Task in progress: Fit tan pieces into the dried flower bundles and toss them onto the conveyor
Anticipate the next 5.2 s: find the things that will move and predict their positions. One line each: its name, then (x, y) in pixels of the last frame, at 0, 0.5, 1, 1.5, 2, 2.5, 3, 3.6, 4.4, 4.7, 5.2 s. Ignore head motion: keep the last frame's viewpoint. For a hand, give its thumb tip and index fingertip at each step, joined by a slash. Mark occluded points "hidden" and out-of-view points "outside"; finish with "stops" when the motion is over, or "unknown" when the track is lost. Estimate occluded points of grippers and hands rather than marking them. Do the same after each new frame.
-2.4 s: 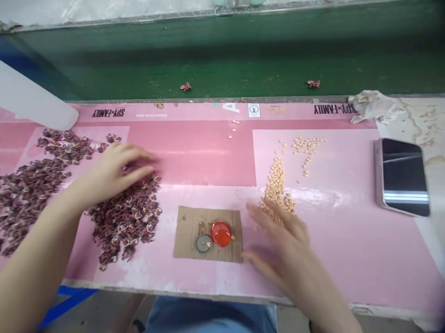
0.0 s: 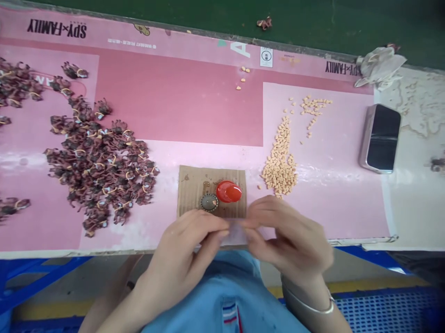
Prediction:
dark maroon flower bundle: (178, 229) (163, 219) (216, 253) (204, 252) (201, 252) (208, 250) (167, 215) (155, 291) (208, 277) (224, 273) (199, 226)
left hand: (212, 225)/(225, 237) (168, 220)/(181, 207) (236, 255)/(237, 265) (232, 254)/(225, 268) (240, 253)/(229, 265) (240, 248)/(231, 265) (167, 215)/(175, 204) (168, 283)/(156, 286) (229, 314)/(241, 319) (248, 285)/(250, 295) (197, 222)/(196, 224)
right hand: (247, 218)/(247, 231) (258, 221)/(257, 217) (255, 255)/(240, 261) (242, 269)/(224, 270) (236, 279)/(217, 274) (238, 251)/(229, 253) (282, 234)/(281, 241) (228, 229)/(221, 226) outside (262, 298)/(246, 286) (241, 256)/(228, 256)

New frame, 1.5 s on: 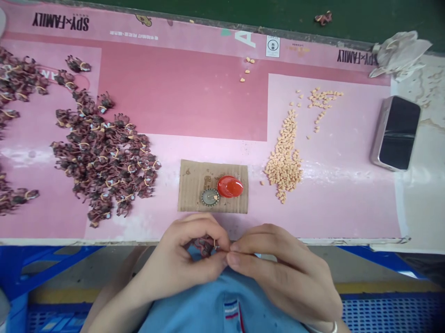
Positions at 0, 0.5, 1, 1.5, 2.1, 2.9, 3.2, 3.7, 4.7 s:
dark maroon flower bundle: (204, 245) (200, 245) (206, 242) (168, 209) (155, 322) (210, 269) (222, 259) (197, 217) (216, 230)
left hand: (232, 249)/(224, 262) (239, 247)/(228, 259) (240, 242)/(230, 259) (167, 207)/(174, 197) (167, 273)/(154, 275) (227, 307)/(239, 312) (247, 280)/(248, 289) (195, 214)/(195, 216) (191, 257)/(221, 208)
right hand: (240, 263)/(222, 263) (234, 273)/(215, 267) (238, 246)/(228, 247) (284, 231)/(282, 237) (230, 226)/(223, 222) outside (260, 292)/(244, 280) (240, 250)/(227, 250) (217, 234)/(212, 241)

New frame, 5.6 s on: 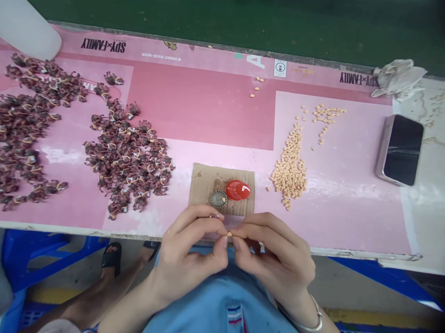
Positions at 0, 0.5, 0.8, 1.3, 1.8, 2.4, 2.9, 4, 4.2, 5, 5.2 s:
dark maroon flower bundle: hidden hidden (213, 217) (219, 235) (217, 221) (166, 12) (240, 13) stops
dark maroon flower bundle: hidden hidden hidden hidden hidden hidden hidden (140, 187) (154, 196) (216, 233) (217, 230)
small tan piece: (229, 234) (248, 192) (248, 193) (229, 234) (226, 218) hidden hidden hidden hidden hidden hidden
left hand: (219, 228)/(226, 237) (194, 218)/(215, 203) (203, 219)/(207, 214) (211, 225)/(212, 218) (220, 216)/(214, 213) (169, 15)/(162, 16) (136, 107)/(135, 108) (137, 189)/(143, 181) (178, 212)/(194, 200) (233, 224)/(233, 236) (233, 222)/(234, 232)
right hand: (237, 230)/(230, 239) (256, 193)/(250, 196) (257, 195)/(251, 198) (237, 223)/(228, 231) (244, 228)/(225, 218) (331, 216)/(321, 208) unknown

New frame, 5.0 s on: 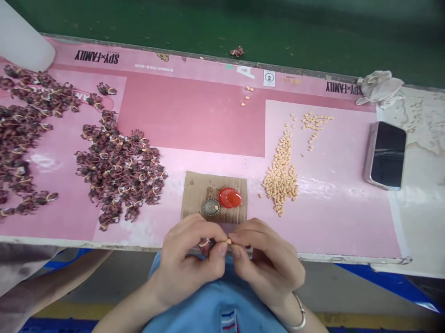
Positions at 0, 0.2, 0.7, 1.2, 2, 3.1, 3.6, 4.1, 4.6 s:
dark maroon flower bundle: (206, 244) (209, 243) (213, 227) (212, 231) (217, 234) (302, 54) stops
dark maroon flower bundle: hidden hidden hidden hidden hidden hidden hidden (151, 197) (212, 240)
small tan piece: (229, 240) (229, 237) (239, 201) (237, 204) (220, 229) hidden hidden hidden hidden
small tan piece: hidden hidden hidden hidden hidden hidden hidden (281, 209) (233, 232)
left hand: (223, 234)/(223, 247) (224, 232)/(225, 242) (199, 225)/(219, 209) (193, 221)/(195, 221) (202, 230)/(202, 234) (114, 65)/(109, 74) unknown
right hand: (232, 238)/(230, 245) (232, 234)/(229, 242) (247, 201)/(242, 206) (245, 205)/(239, 213) (230, 237)/(214, 228) (324, 226)/(324, 213) (295, 213)/(292, 213) (289, 208)/(286, 215) (239, 225)/(237, 235)

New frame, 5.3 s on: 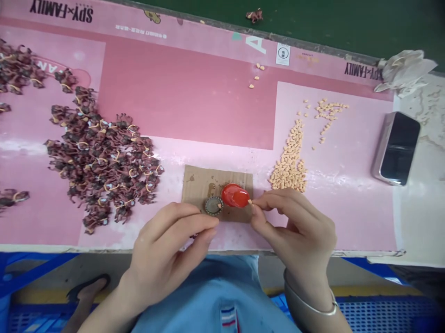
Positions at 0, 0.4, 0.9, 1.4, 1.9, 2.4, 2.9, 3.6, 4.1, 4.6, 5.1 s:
dark maroon flower bundle: (210, 229) (211, 225) (226, 232) (224, 232) (180, 104) outside outside stops
dark maroon flower bundle: hidden hidden hidden hidden hidden hidden hidden (71, 110) (116, 170) (151, 217) (207, 244)
small tan piece: (250, 202) (249, 201) (238, 229) (225, 224) hidden hidden hidden hidden hidden hidden hidden
small tan piece: hidden hidden hidden hidden hidden hidden hidden (285, 209) (266, 220) (246, 202) (231, 247)
left hand: (197, 219)/(213, 224) (193, 220)/(218, 212) (208, 233)/(214, 250) (212, 236)/(220, 244) (181, 96)/(173, 84) outside (83, 90)/(86, 94) (90, 127)/(84, 101) unknown
right hand: (255, 200)/(256, 212) (256, 201)/(252, 211) (239, 224)/(241, 238) (235, 234)/(225, 231) (316, 220)/(327, 206) unknown

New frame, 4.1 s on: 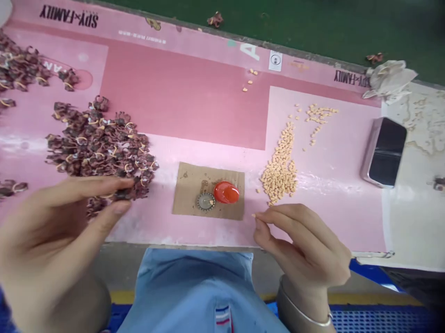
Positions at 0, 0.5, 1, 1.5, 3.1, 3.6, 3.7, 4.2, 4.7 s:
dark maroon flower bundle: (110, 160) (141, 205) (195, 234) (199, 233) outside stops
small tan piece: (254, 216) (235, 198) (217, 237) (206, 231) hidden hidden hidden hidden hidden
small tan piece: hidden hidden hidden hidden hidden hidden (273, 203) (254, 246) (234, 242)
right hand: (264, 210)/(258, 222) (242, 200)/(235, 206) (228, 222)/(216, 241) (223, 232)/(202, 235) unknown

